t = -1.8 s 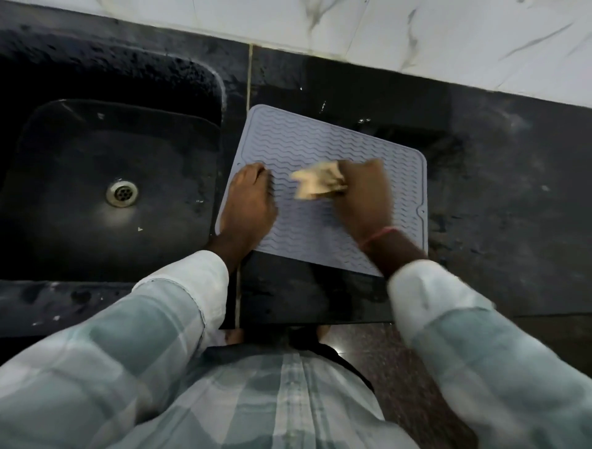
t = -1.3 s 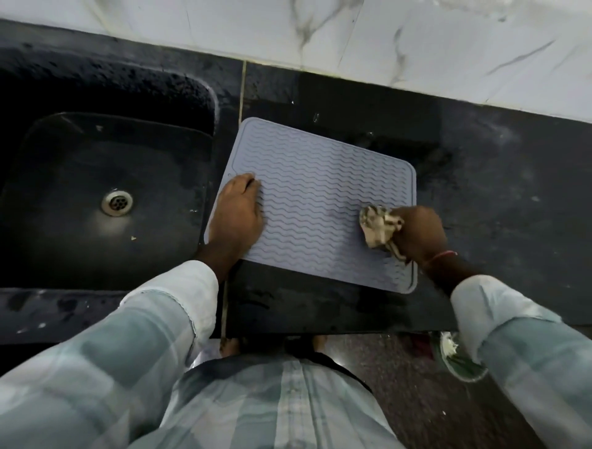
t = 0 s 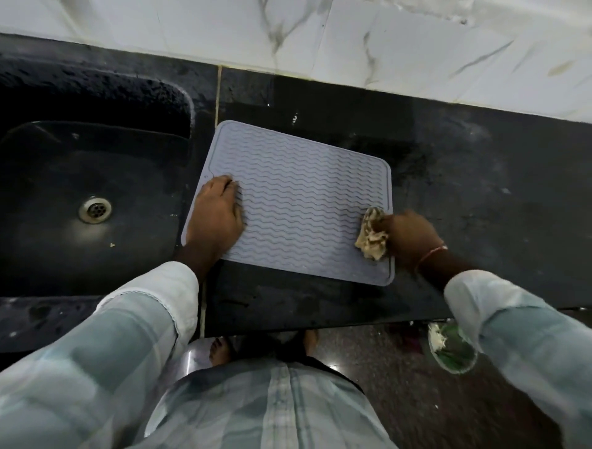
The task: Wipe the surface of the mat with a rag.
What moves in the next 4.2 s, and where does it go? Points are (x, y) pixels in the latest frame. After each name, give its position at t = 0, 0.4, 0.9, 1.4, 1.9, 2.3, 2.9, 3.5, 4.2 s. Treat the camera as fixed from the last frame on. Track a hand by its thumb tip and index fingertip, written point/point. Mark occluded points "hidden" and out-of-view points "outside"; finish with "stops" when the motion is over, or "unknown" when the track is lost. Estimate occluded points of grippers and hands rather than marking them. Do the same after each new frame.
beige checkered rag: (373, 235) (272, 246) (295, 226) (374, 256) (364, 240) (279, 192) (313, 197) (328, 215) (339, 206)
left hand: (235, 201)/(232, 185) (247, 209)/(247, 197) (254, 204)/(249, 191) (264, 204)/(246, 185) stops
right hand: (383, 238)/(386, 236) (280, 255)/(280, 251) (310, 231)/(313, 235) (382, 241)/(386, 246) (370, 241)/(359, 228) (294, 196)/(286, 183) (319, 199)/(315, 199) (332, 213)/(335, 213) (350, 216)/(348, 211)

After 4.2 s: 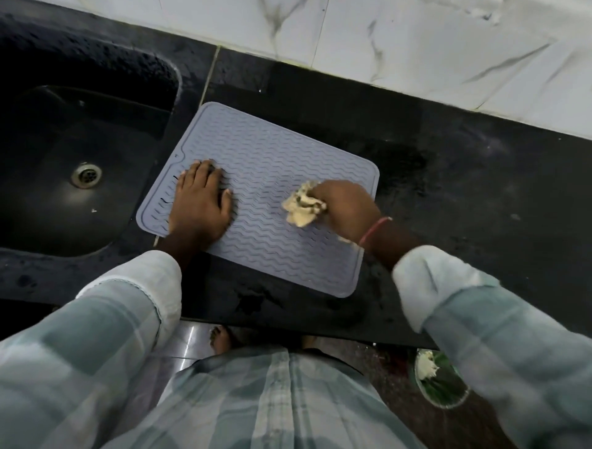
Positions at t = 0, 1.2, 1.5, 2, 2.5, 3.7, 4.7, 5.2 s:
beige checkered rag: (304, 206) (273, 207) (336, 232) (279, 201) (298, 185) (208, 156) (257, 179) (299, 189)
left hand: (228, 191)/(218, 171) (229, 191)/(218, 168) (228, 192)/(216, 168) (287, 189)/(288, 190) (293, 192)/(303, 180) (208, 160)/(208, 155) (255, 183)/(254, 178) (301, 197)/(303, 190)
right hand: (314, 218)/(314, 212) (282, 217)/(277, 209) (337, 235)/(341, 229) (282, 204)/(282, 197) (297, 200)/(305, 191) (299, 210)/(314, 187) (302, 218)/(318, 188) (297, 209)/(324, 183)

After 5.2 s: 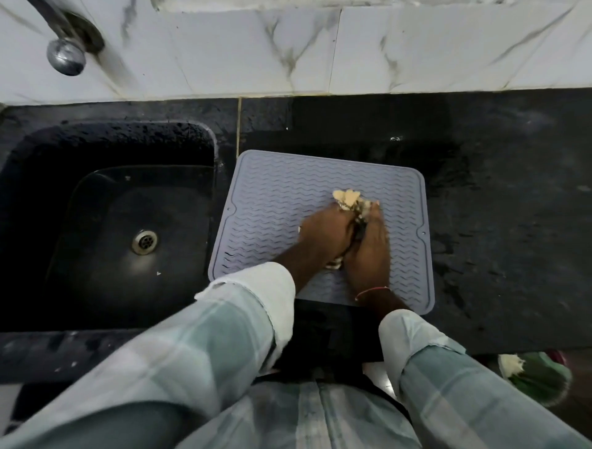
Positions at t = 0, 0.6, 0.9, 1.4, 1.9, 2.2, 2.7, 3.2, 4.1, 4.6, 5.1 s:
beige checkered rag: (351, 213) (325, 205) (250, 200) (268, 196) (296, 196) (245, 187) (226, 188) (264, 190) (313, 186) (237, 185) (272, 191)
left hand: (356, 221)/(354, 213) (328, 213)/(326, 205) (249, 201)/(245, 198) (266, 197)/(262, 194) (296, 201)/(291, 196) (254, 179)/(244, 182) (226, 187)/(218, 190) (263, 188)/(256, 194) (313, 183)/(309, 182) (243, 181)/(235, 181) (269, 191)/(265, 189)
right hand: (354, 233)/(375, 202) (357, 238)/(370, 204) (359, 238)/(370, 205) (353, 241)/(357, 210) (351, 231)/(356, 212) (350, 231)/(354, 214) (350, 230)/(355, 213) (350, 231)/(356, 213) (352, 228)/(358, 212) (351, 228)/(360, 208) (352, 223)/(366, 204)

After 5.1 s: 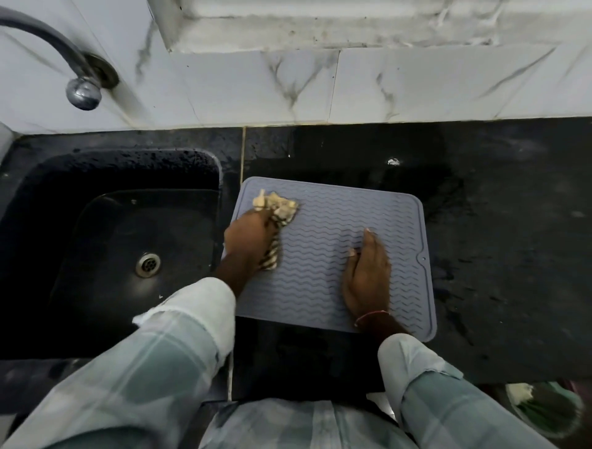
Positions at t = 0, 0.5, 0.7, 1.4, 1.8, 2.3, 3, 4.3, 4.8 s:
beige checkered rag: (275, 218) (363, 244) (355, 244) (383, 221) (298, 223) (331, 216) (316, 229) (313, 216) (326, 188)
left hand: (272, 218)/(268, 215) (359, 258)/(339, 207) (306, 227)/(298, 205) (285, 230)/(270, 210) (287, 233)/(269, 210) (287, 231)/(271, 209) (287, 232)/(271, 211) (310, 224)/(291, 204) (307, 224)/(289, 204)
right hand: (353, 250)/(367, 231) (350, 230)/(350, 221) (345, 229)/(349, 215) (396, 235)/(393, 222) (295, 236)/(298, 227) (337, 226)/(330, 215) (315, 238)/(310, 231) (321, 223)/(311, 222) (337, 193)/(327, 190)

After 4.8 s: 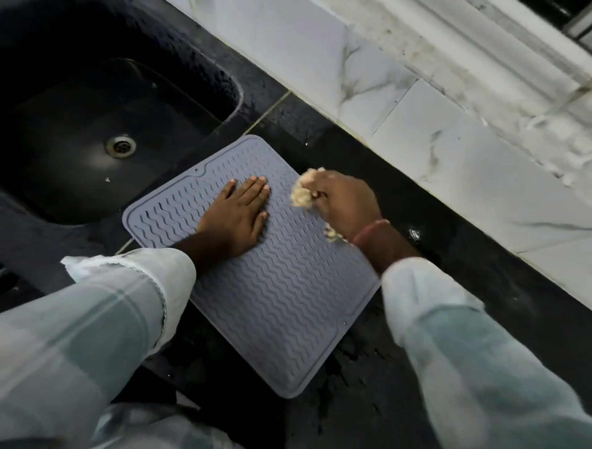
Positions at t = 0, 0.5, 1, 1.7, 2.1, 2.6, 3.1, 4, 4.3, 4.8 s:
beige checkered rag: (306, 191) (356, 236) (367, 261) (380, 266) (343, 241) (311, 290) (334, 303) (396, 255) (359, 294) (337, 328)
left hand: (267, 210)/(268, 182) (270, 211)/(276, 185) (270, 210)/(274, 185) (270, 211)/(274, 185) (269, 212)/(274, 186) (269, 214)/(274, 188) (296, 231)/(301, 201) (340, 345)/(338, 288) (327, 306)/(336, 280) (312, 320)/(322, 302)
right hand: (312, 202)/(307, 194) (357, 233)/(357, 236) (369, 268)/(366, 265) (380, 259)/(382, 261) (340, 252)/(335, 241) (312, 306)/(307, 301) (336, 325)/(327, 312) (401, 256)/(399, 250) (354, 299)/(359, 296) (327, 328)/(340, 320)

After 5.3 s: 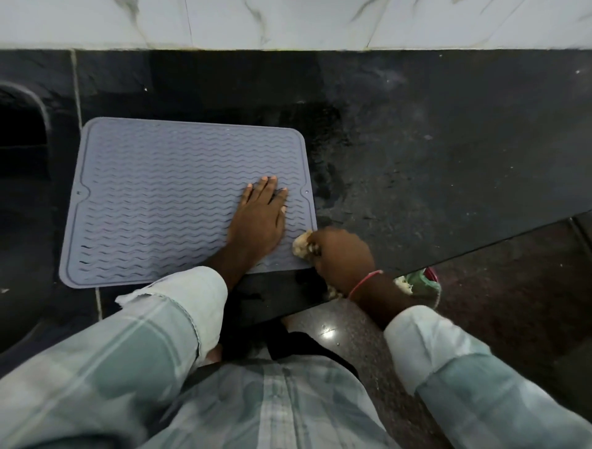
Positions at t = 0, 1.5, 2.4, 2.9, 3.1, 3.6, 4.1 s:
beige checkered rag: (305, 246) (196, 154) (141, 154) (133, 146) (190, 172) (187, 146) (115, 129)
left hand: (282, 206)/(282, 188) (194, 160)/(195, 142) (148, 165)/(149, 153) (135, 157)/(136, 148) (192, 186)/(194, 172) (187, 162)/(187, 148) (115, 136)/(114, 131)
right hand: (303, 249)/(308, 238) (203, 187)/(223, 167) (206, 186)/(225, 166) stops

